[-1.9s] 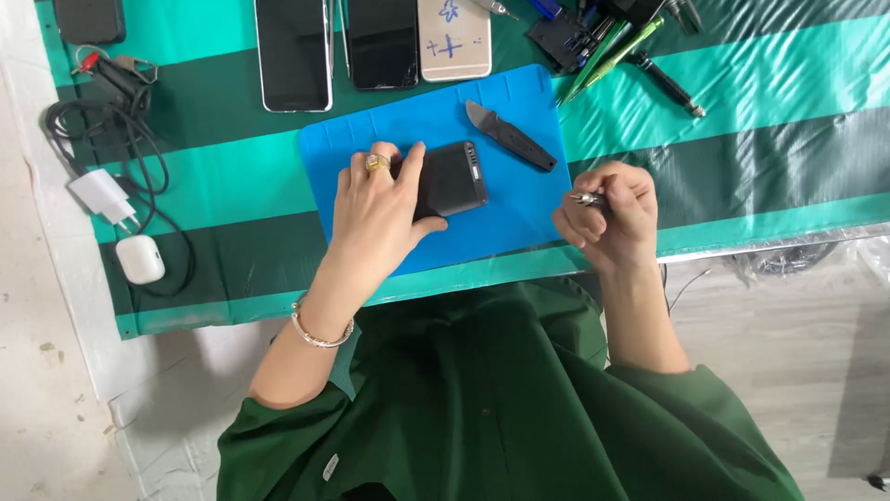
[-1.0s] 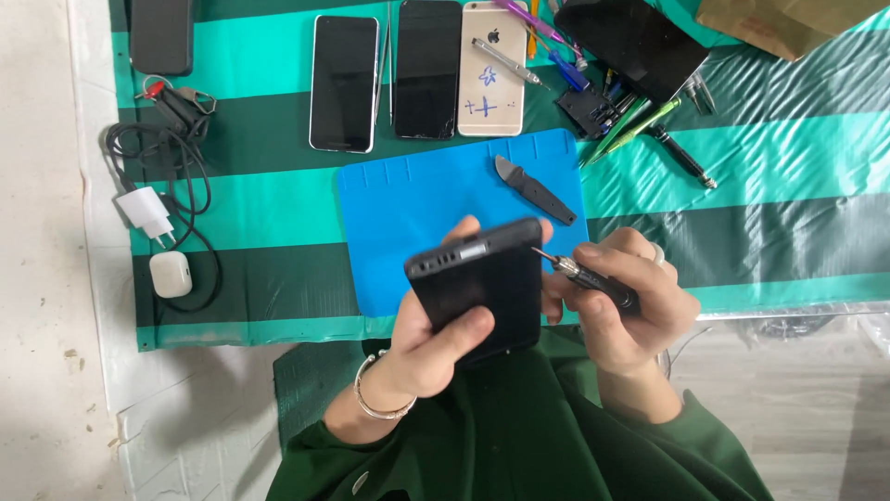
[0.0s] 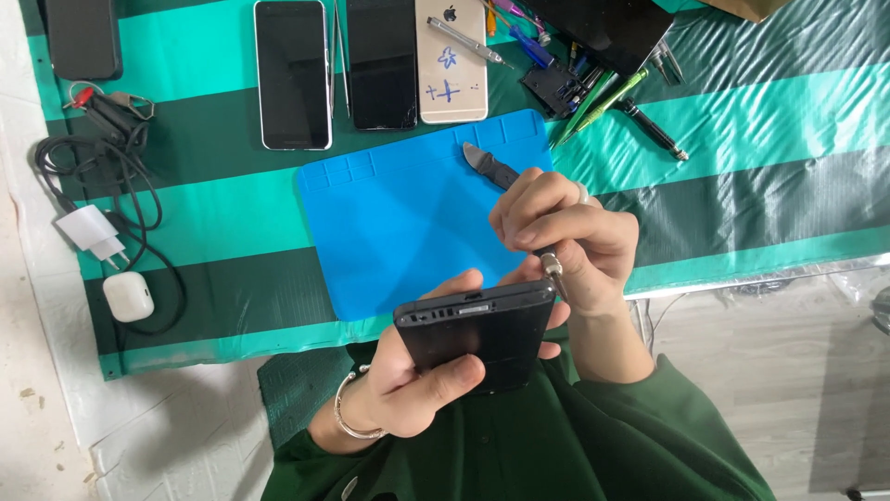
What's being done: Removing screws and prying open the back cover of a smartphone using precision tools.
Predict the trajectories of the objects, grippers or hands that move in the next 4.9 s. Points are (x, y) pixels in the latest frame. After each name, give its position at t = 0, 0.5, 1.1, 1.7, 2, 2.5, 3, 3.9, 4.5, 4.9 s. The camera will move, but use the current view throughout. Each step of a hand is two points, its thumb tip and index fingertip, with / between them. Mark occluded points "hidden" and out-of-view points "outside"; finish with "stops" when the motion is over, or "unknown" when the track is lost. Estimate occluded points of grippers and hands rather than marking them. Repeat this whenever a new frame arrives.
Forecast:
black smartphone: (480, 341) (491, 359) (499, 378) (440, 273) (434, 278) (438, 269) (445, 266) (426, 247) (412, 217) (405, 205)
black precision screwdriver with silver chuck: (547, 255) (557, 271) (567, 289) (548, 219) (553, 239) (552, 244) (548, 240) (529, 220) (499, 186) (487, 185)
left hand: (477, 366)/(478, 280) (485, 388)/(493, 307) (490, 408)/(504, 329) (446, 283)/(426, 196) (443, 291)/(424, 206) (454, 293)/(430, 223) (453, 287)/(444, 243) (443, 265)/(422, 206) (422, 226)/(415, 167) (415, 215)/(411, 157)
right hand: (557, 247)/(520, 244) (568, 257)/(530, 263) (572, 275)/(539, 280) (550, 218)/(535, 193) (541, 241)/(543, 210) (542, 240)/(542, 212) (544, 238)/(526, 225) (517, 219)/(520, 220) (480, 175)/(487, 179) (473, 181)/(477, 190)

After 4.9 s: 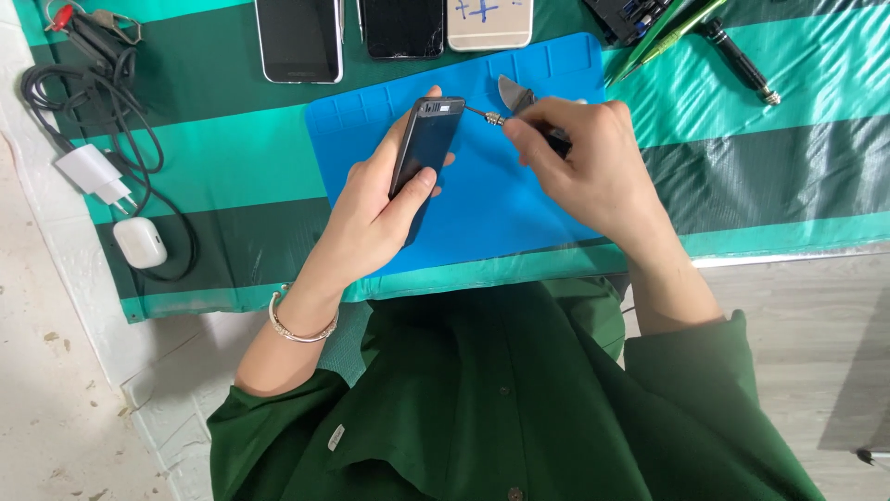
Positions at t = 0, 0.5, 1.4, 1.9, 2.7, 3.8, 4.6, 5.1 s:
black smartphone: (424, 156) (422, 141) (416, 134) (415, 129) (419, 126) stops
black precision screwdriver with silver chuck: (526, 132) (524, 122) (527, 102) stops
left hand: (436, 168)/(433, 95) (430, 158)/(436, 81) (426, 153)/(429, 74) (427, 146)/(424, 71) (431, 142)/(424, 68) (431, 142)/(431, 63) (430, 142)/(436, 70) (422, 145)/(432, 74)
right hand: (508, 127)/(512, 138) (515, 138)/(516, 105) (520, 98)/(502, 88) (507, 110)/(517, 97) (509, 91)/(511, 140) (505, 114)/(519, 101) (508, 113)/(504, 97) (510, 106)/(503, 93)

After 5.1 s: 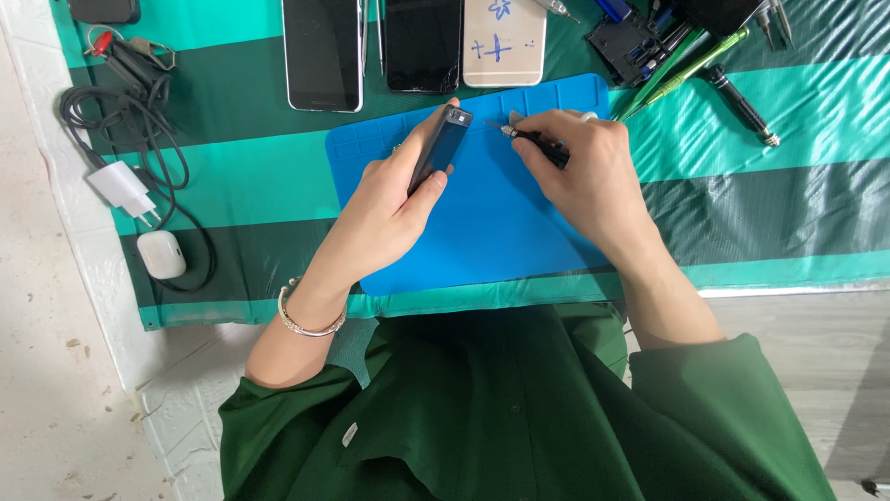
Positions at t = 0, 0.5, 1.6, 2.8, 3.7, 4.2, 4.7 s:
black smartphone: (438, 152) (430, 152) (441, 189) (450, 180) (454, 219) (446, 193) (445, 187)
black precision screwdriver with silver chuck: (537, 142) (544, 151) (535, 166) (542, 170) (535, 211) (533, 204) (534, 194)
left hand: (437, 174)/(450, 110) (432, 176)/(439, 114) (453, 197)/(465, 128) (459, 203)/(456, 136) (466, 228)/(461, 155) (450, 216)/(447, 164) (451, 212)/(442, 153)
right hand: (522, 139)/(516, 127) (537, 151)/(525, 137) (522, 169)/(515, 152) (541, 153)/(566, 219) (532, 212)/(521, 196) (536, 190)/(513, 218) (530, 186)/(525, 224)

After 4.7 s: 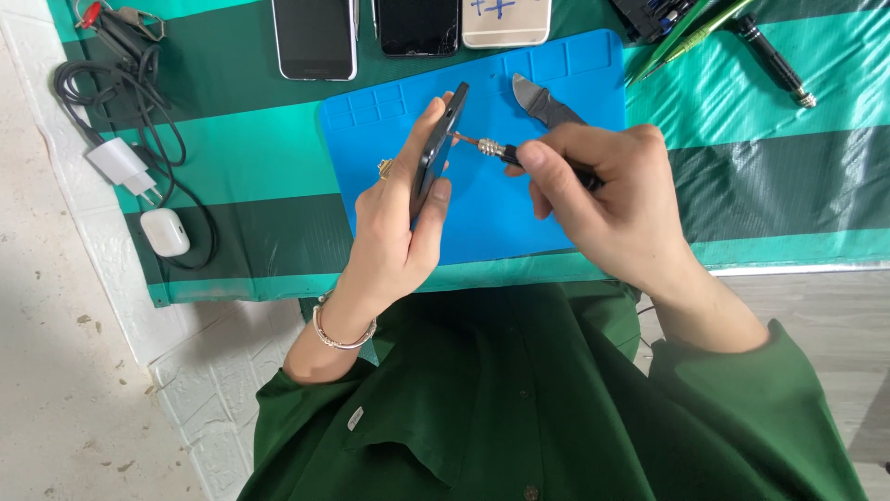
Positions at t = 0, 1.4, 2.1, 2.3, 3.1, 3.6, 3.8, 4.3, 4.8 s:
black smartphone: (437, 156) (435, 127) (437, 122) (438, 122) (440, 122) (440, 118) stops
black precision screwdriver with silver chuck: (530, 160) (530, 108) (528, 110) (526, 108) (531, 105) stops
left hand: (444, 183)/(432, 117) (445, 147)/(436, 70) (446, 143)/(441, 67) (451, 143)/(442, 65) (447, 141)/(446, 61) (450, 134)/(450, 58) (453, 135)/(453, 57) stops
right hand: (523, 150)/(521, 194) (511, 118)/(536, 103) (517, 120)/(533, 101) (528, 89)/(535, 131) (520, 106)/(523, 93) (534, 97)/(526, 122) (528, 102)/(523, 99) (522, 115)/(546, 104) (523, 104)/(511, 110)

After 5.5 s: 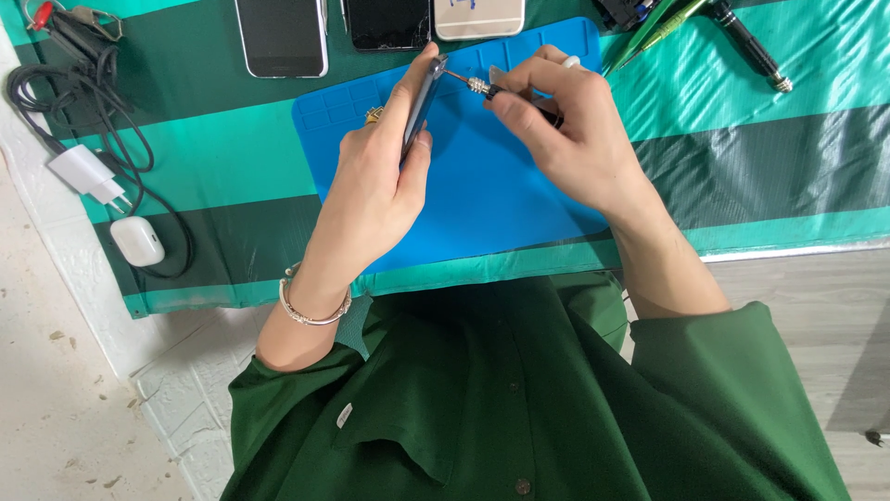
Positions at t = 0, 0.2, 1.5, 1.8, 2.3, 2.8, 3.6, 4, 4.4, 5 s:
black smartphone: (420, 111) (421, 110) (417, 114) (415, 115) (415, 114) (414, 114) (400, 126) (401, 125) (402, 125) (336, 140)
black precision screwdriver with silver chuck: (508, 99) (508, 98) (523, 108) (530, 108) (518, 106) (523, 104) (526, 106) (524, 101) (529, 102) (480, 132)
left hand: (426, 127)/(429, 54) (428, 129)/(431, 52) (420, 136)/(423, 58) (418, 138)/(420, 59) (418, 138)/(419, 58) (417, 138)/(418, 59) (407, 144)/(410, 70) (408, 144)/(411, 70) (409, 146)/(412, 71) (349, 149)/(344, 77)
right hand: (497, 97)/(489, 107) (499, 107)/(523, 95) (509, 106)/(497, 75) (515, 106)/(511, 96) (507, 110)/(495, 71) (504, 107)/(500, 81) (511, 106)/(513, 92) (506, 99)/(505, 81) (511, 102)/(516, 93) (462, 147)/(457, 123)

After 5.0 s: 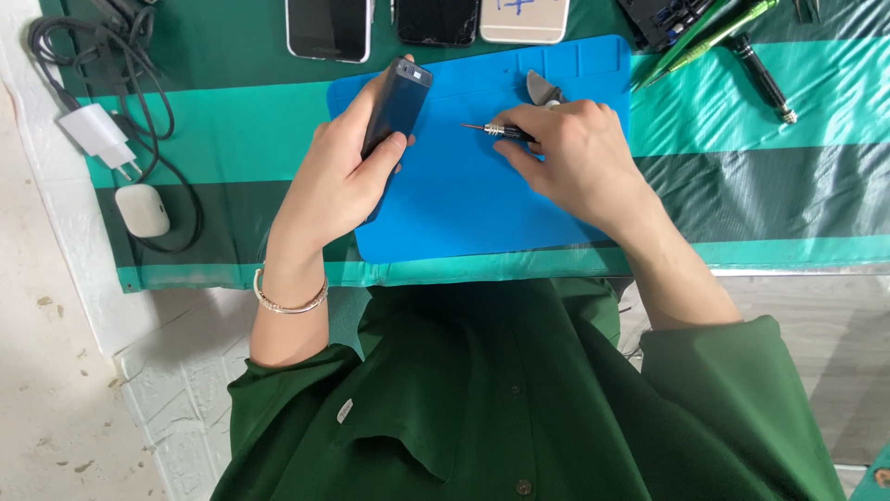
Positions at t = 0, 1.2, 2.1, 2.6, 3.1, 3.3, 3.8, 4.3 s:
black smartphone: (391, 122) (384, 138) (491, 184) (495, 193) (492, 162) (489, 156) (489, 150) (486, 133)
black precision screwdriver with silver chuck: (519, 134) (540, 68) (589, 167) (610, 181) (602, 168) (597, 167) (600, 158) (572, 134)
left hand: (404, 132)/(407, 63) (394, 146)/(396, 82) (501, 184)/(512, 93) (505, 194)/(517, 105) (503, 186)/(507, 107) (495, 182)/(498, 114) (494, 173)/(502, 110) (495, 154)/(497, 86)
right hand: (499, 146)/(497, 123) (520, 79)/(531, 79) (571, 174)/(575, 139) (595, 184)/(597, 148) (604, 165)/(576, 149) (602, 153)/(582, 203) (585, 153)/(576, 112) (575, 117)/(555, 151)

